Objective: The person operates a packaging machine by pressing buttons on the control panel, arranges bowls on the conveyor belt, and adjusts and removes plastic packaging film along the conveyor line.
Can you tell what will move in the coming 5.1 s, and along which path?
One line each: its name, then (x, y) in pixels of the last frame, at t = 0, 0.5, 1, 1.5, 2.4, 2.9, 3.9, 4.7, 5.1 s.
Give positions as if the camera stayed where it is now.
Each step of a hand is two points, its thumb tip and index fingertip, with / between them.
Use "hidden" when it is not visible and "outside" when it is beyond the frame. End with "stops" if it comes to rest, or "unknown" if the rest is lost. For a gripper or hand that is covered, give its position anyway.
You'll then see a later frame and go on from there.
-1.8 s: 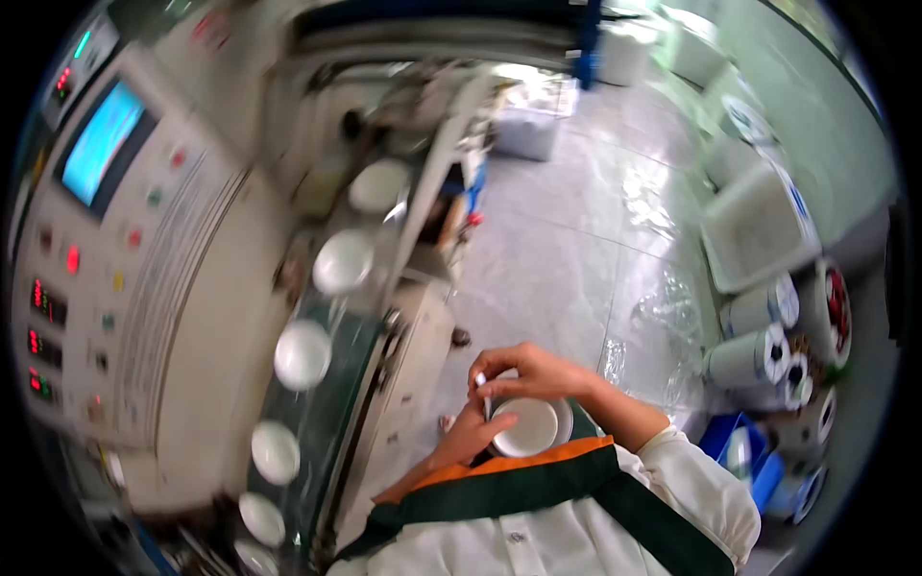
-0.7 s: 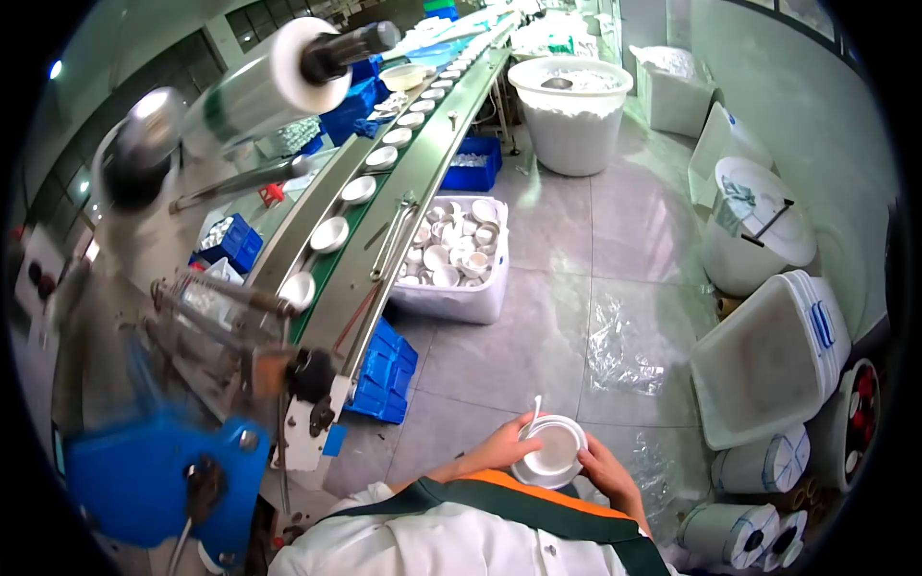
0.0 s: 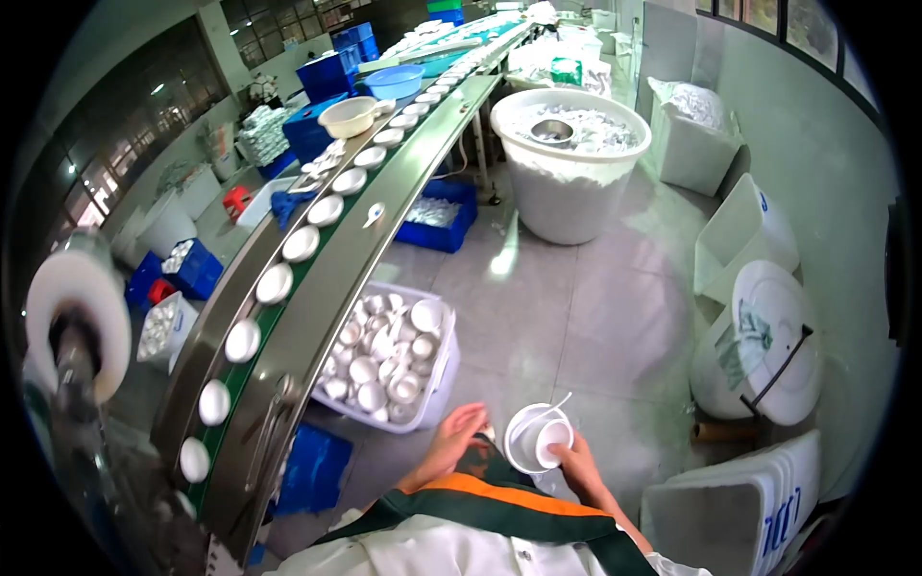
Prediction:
white bowl set with cup and spoon: (539, 438) (573, 218) (584, 145) hidden hidden hidden hidden hidden hidden
left hand: (484, 419)/(488, 411) (484, 233)/(490, 237) (496, 183)/(494, 188) unknown
right hand: (554, 450)/(553, 429) (579, 227)/(578, 223) (588, 133)/(589, 130) unknown

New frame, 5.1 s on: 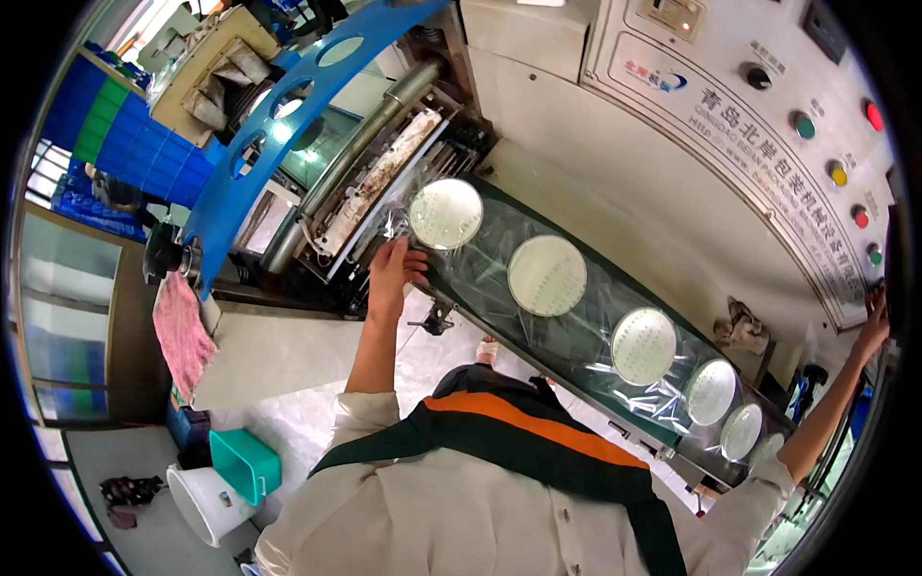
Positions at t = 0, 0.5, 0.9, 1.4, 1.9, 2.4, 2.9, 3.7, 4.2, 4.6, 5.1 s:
left hand: (405, 241)/(412, 243) (400, 259)/(406, 254) (390, 252)/(397, 246) (386, 257)/(393, 253) (382, 222)/(392, 225) (372, 212)/(376, 209) (387, 272)/(388, 260) (513, 383)/(519, 378) (490, 393)/(484, 375) (495, 388)/(487, 368) (495, 394)/(493, 380)
right hand: (882, 296)/(883, 287) (883, 291)/(884, 285) (883, 288)/(884, 280) (882, 287)/(883, 279) (882, 288)/(880, 281) (883, 293)/(883, 286) (865, 267)/(869, 262) (873, 255)/(874, 254) (784, 221)/(805, 203) (767, 172)/(783, 157) (587, 416)/(585, 400)

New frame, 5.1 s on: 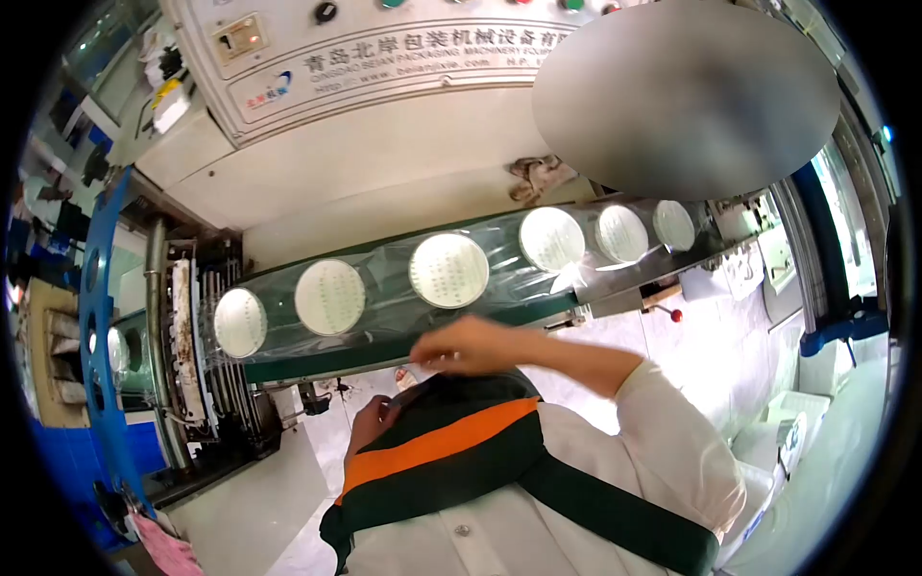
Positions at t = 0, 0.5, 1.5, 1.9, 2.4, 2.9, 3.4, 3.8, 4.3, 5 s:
left hand: (398, 410)/(389, 403) (382, 413)/(383, 412) (366, 454)/(371, 458) (378, 452)/(384, 454) stops
right hand: (433, 363)/(421, 353) (582, 73)/(576, 67) (580, 7)/(578, 5) stops

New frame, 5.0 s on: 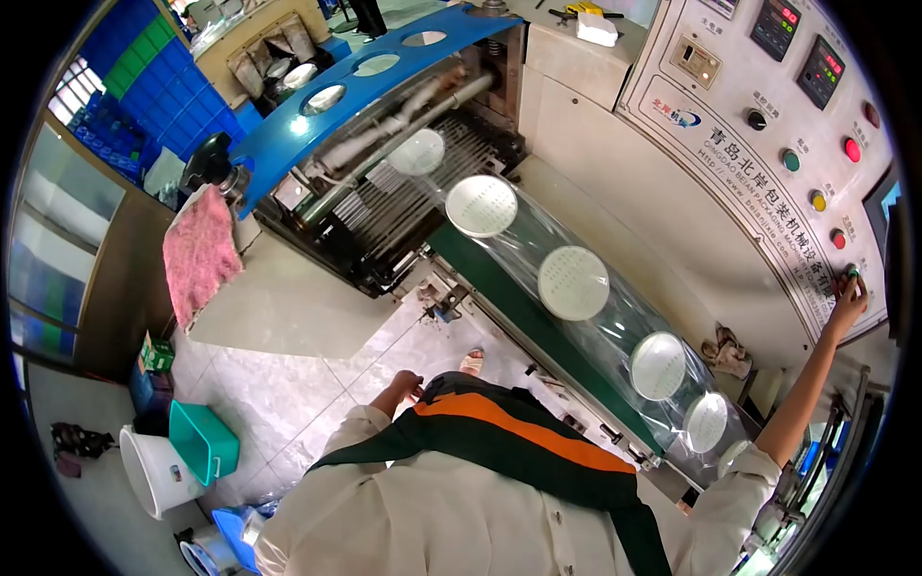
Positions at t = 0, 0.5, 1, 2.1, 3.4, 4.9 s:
left hand: (423, 378)/(422, 386) (426, 378)/(425, 384) (430, 376)/(429, 383) (430, 380)/(429, 386) (484, 375)/(483, 380) (516, 338)/(523, 341)
right hand: (853, 278)/(853, 276) (853, 278)/(853, 276) (853, 279)/(853, 276) (852, 279)/(852, 275) (538, 412)/(529, 406) (560, 371)/(557, 365)

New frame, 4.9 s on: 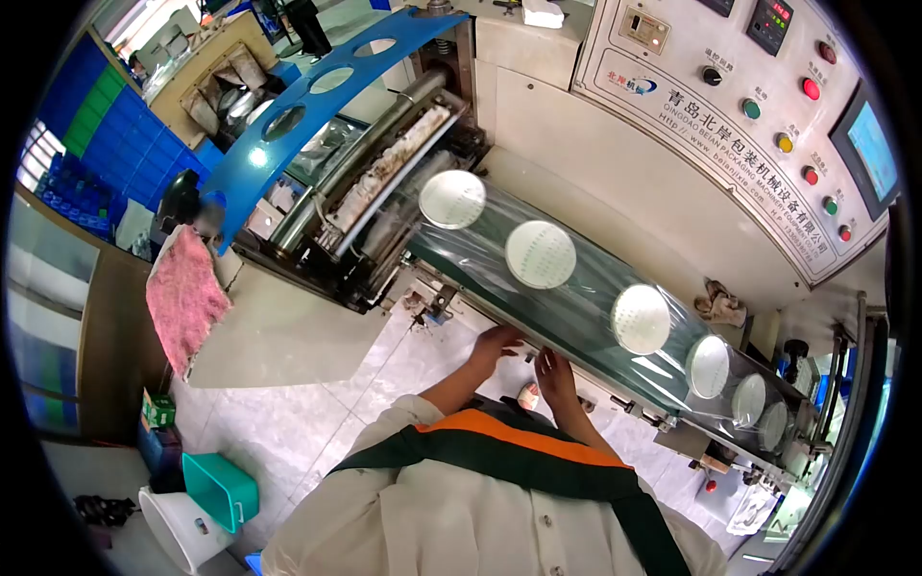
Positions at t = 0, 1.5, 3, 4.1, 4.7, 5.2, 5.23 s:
left hand: (511, 328)/(519, 330) (491, 313)/(499, 315) (491, 308)/(499, 309) (510, 319)/(517, 324) (501, 314)/(510, 318) (498, 311)/(504, 314) (491, 307)/(499, 309)
right hand: (560, 352)/(556, 347) (574, 356)/(570, 352) (590, 365)/(586, 360) (583, 364)/(576, 361) (571, 356)/(566, 351) stops

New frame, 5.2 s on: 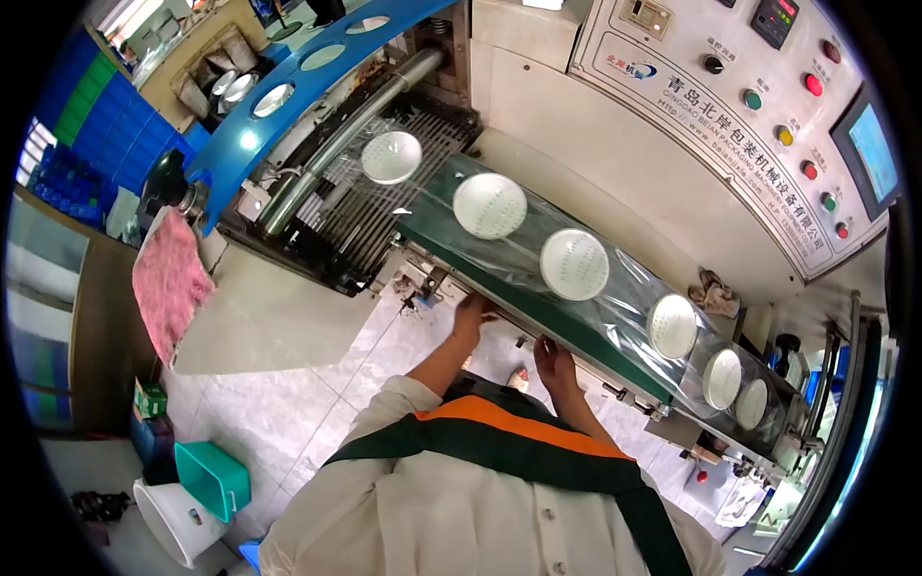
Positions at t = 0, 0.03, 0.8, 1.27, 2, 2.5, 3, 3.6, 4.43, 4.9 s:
left hand: (489, 294)/(496, 297) (483, 290)/(490, 293) (504, 305)/(511, 311) (506, 304)/(511, 307) (481, 290)/(490, 292) (485, 293)/(493, 294) (494, 297)/(503, 300) (502, 308)/(509, 311) (498, 303)/(507, 308) (491, 298)/(500, 300)
right hand: (562, 339)/(556, 337) (564, 339)/(559, 338) (577, 351)/(572, 346) (579, 358)/(575, 350) (567, 345)/(561, 341) (573, 344)/(568, 343) (583, 358)/(581, 353) (577, 352)/(572, 347) stops

